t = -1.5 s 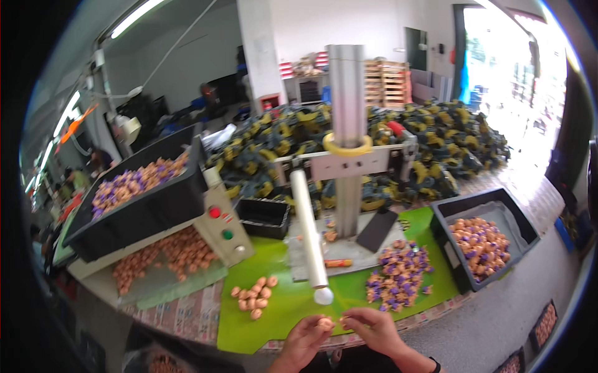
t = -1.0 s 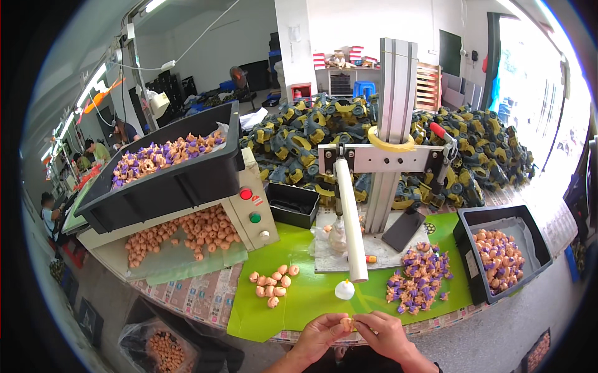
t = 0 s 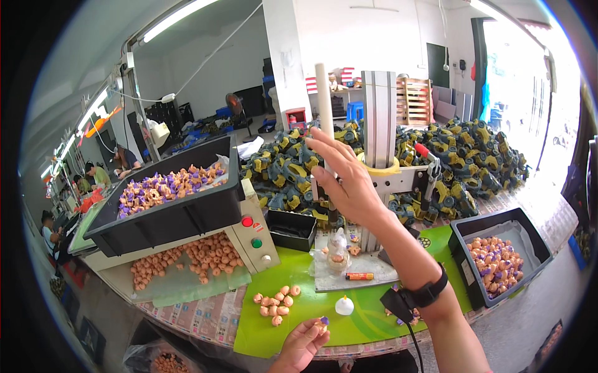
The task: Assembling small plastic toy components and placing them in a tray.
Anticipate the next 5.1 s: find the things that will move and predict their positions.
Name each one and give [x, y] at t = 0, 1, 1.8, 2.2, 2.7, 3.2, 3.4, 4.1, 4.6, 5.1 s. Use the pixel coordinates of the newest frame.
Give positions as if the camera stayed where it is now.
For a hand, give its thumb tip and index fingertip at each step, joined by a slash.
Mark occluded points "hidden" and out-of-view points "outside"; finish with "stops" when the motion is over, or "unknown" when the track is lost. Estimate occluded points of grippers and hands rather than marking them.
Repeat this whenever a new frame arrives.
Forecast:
white press lever: [324, 101] [325, 151] [325, 151] [325, 151] [329, 119] [339, 234] [338, 239] stops
assembled purple and peach doll: [337, 258] [490, 260] hidden hidden hidden hidden hidden hidden hidden hidden
peach doll head: [320, 328] hidden [333, 258] [334, 260] [340, 259] hidden hidden hidden hidden hidden
purple doll body: [324, 321] hidden [337, 255] [334, 255] hidden hidden hidden hidden hidden hidden
handful of peach doll heads: [274, 306] [274, 306] [274, 306] [274, 306] [274, 306] [274, 306] [272, 308] hidden hidden [306, 336]
left hand: [318, 326]/[318, 325] [276, 305]/[279, 297] [338, 257]/[333, 257] [338, 260]/[332, 253] [343, 258]/[337, 253] [318, 292]/[307, 271] [303, 301]/[293, 282] [300, 292]/[305, 284] [274, 301]/[283, 303] [308, 325]/[318, 324]
right hand: [319, 171]/[314, 146] [476, 266]/[482, 262] [410, 300]/[411, 294] [373, 270]/[371, 258] [325, 153]/[347, 117] [335, 276]/[330, 243] [352, 301]/[359, 272] [361, 329]/[361, 316] [345, 326]/[354, 302] [343, 317]/[348, 304]

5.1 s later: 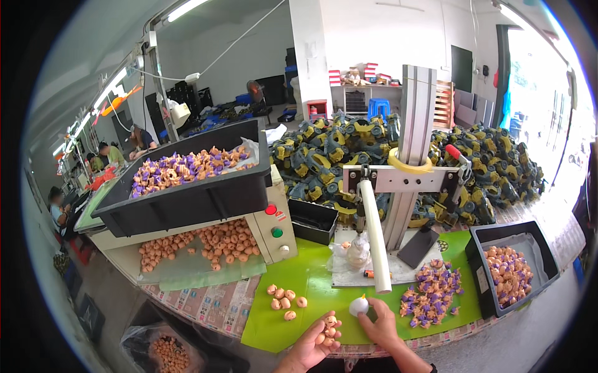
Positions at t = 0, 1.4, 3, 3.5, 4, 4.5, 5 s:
white glue bottle: [359, 306] [379, 336] [356, 310] stops
white press lever: [375, 236] [375, 236] [375, 236] [375, 236] [375, 236] [375, 236] [367, 126]
handful of peach doll heads: [327, 335] hidden [339, 344] hidden hidden hidden [327, 347]
peach doll head: [331, 321] hidden [336, 330] [354, 338] [357, 341] [346, 332] [318, 325]
purple doll body: hidden hidden [406, 306] [369, 335] [367, 336] [351, 326] [316, 317]
right hand: [359, 315]/[366, 302] [366, 344]/[379, 330] [407, 312]/[411, 308] [368, 340]/[368, 331] [369, 341]/[367, 333] [365, 317]/[363, 303] [364, 186]/[367, 156]

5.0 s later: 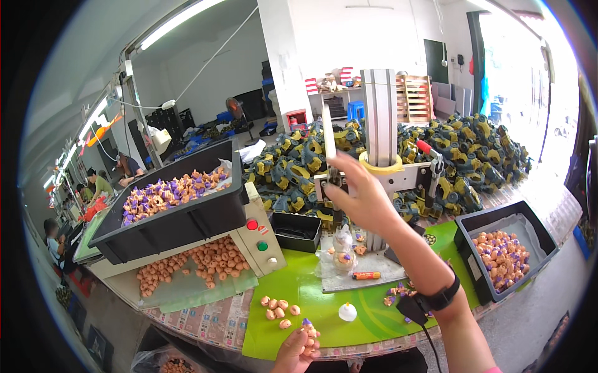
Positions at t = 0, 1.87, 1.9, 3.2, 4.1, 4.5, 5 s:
white glue bottle: [348, 312] [348, 312] [348, 312] [348, 312] [358, 315] [373, 332] [369, 334]
white press lever: [329, 135] [330, 151] [330, 151] [344, 216] [347, 240] stops
peach doll head: [309, 331] [331, 275] [332, 272] [338, 262] hidden hidden hidden
purple doll body: [306, 323] [325, 269] [327, 266] hidden hidden hidden hidden
left hand: [302, 332]/[311, 333] [331, 274]/[333, 274] [333, 271]/[334, 272] [345, 261]/[341, 256] [318, 327]/[327, 322] [324, 330]/[334, 329] [324, 331]/[334, 329]
right hand: [330, 193]/[331, 164] [493, 254]/[496, 244] [486, 260]/[488, 251] [316, 228]/[310, 210] [351, 322]/[356, 305] [363, 340]/[373, 323] [360, 341]/[370, 328]

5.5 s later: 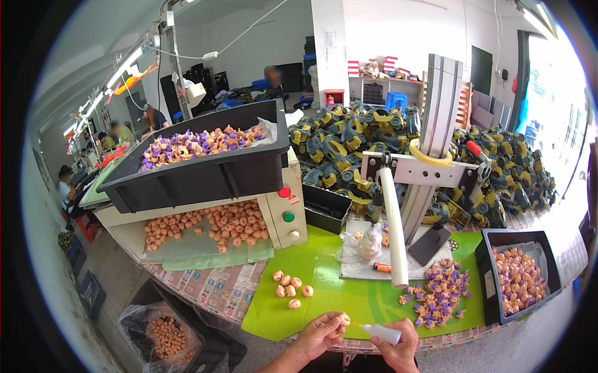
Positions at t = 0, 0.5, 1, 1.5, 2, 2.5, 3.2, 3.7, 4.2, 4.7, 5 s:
white glue bottle: [384, 334] [370, 314] [360, 305] stops
peach doll head: hidden hidden hidden hidden hidden hidden [372, 249] [379, 256] [515, 283] hidden hidden
peach doll head: [344, 320] [339, 319] [332, 322] [349, 330] [356, 337] [352, 335] [306, 320] [320, 313] [318, 278] [361, 246] [361, 244]
purple doll body: hidden hidden [406, 294] [375, 322] [369, 337] [363, 334] [304, 313] [315, 306] [314, 270] [359, 241] [364, 238]
left hand: [335, 320]/[344, 316] [333, 323]/[339, 313] [325, 323]/[333, 314] [344, 332]/[351, 323] [352, 338]/[358, 334] [347, 333]/[352, 332] [299, 321]/[306, 321] [311, 316]/[317, 312] [313, 278]/[319, 275] [366, 247]/[360, 242] [367, 248]/[360, 241]
right hand: [374, 338]/[388, 327] [362, 319]/[374, 307] [400, 310]/[398, 298] [378, 328]/[379, 320] [369, 343]/[369, 336] [368, 334]/[365, 324] [385, 202]/[388, 186] [372, 273]/[373, 255] [500, 292]/[504, 286] [418, 307]/[418, 294] [398, 259]/[401, 239]

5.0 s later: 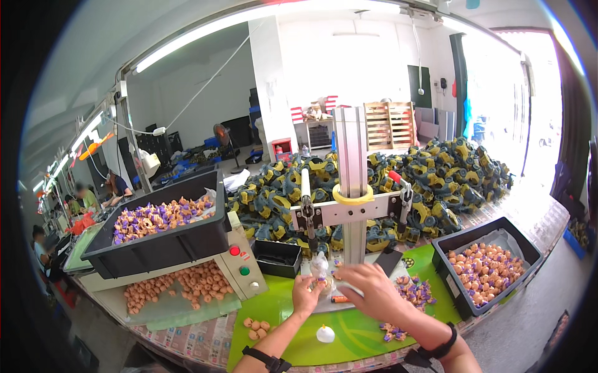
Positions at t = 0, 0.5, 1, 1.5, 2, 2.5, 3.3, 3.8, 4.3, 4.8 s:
white glue bottle: [325, 334] [325, 334] [337, 339] [349, 344] [362, 348] [364, 351] [366, 353] [359, 341] [331, 337] [331, 337]
white press lever: [306, 183] [305, 160] [320, 265] stops
left hand: [325, 285]/[318, 281] [328, 286]/[322, 282] [296, 308]/[292, 308] [287, 345]/[292, 348] [318, 351]/[323, 347] [321, 355]/[324, 347] [320, 357]/[327, 348] [319, 357]/[322, 347] [311, 362]/[310, 349] [315, 363]/[317, 351]
right hand: [341, 290]/[340, 273] [300, 200]/[324, 157] [325, 310]/[343, 270] [315, 341]/[318, 327] [353, 352]/[364, 336] [354, 359]/[364, 349] [356, 360]/[367, 351] [353, 348]/[360, 336] [339, 343]/[343, 327] [373, 312]/[370, 307]

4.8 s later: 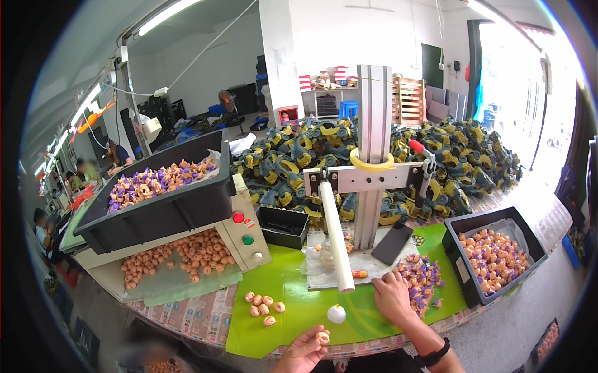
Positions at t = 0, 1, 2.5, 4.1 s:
peach doll head: [322, 338] [339, 344] [298, 325] [325, 257]
purple doll body: [377, 282] [349, 342] [297, 318] [326, 251]
left hand: [319, 342]/[322, 329] [338, 345]/[339, 346] [288, 324]/[295, 325] [332, 257]/[324, 252]
right hand: [380, 289]/[378, 284] [348, 348]/[349, 340] [334, 277]/[330, 261] [316, 183]/[328, 147]

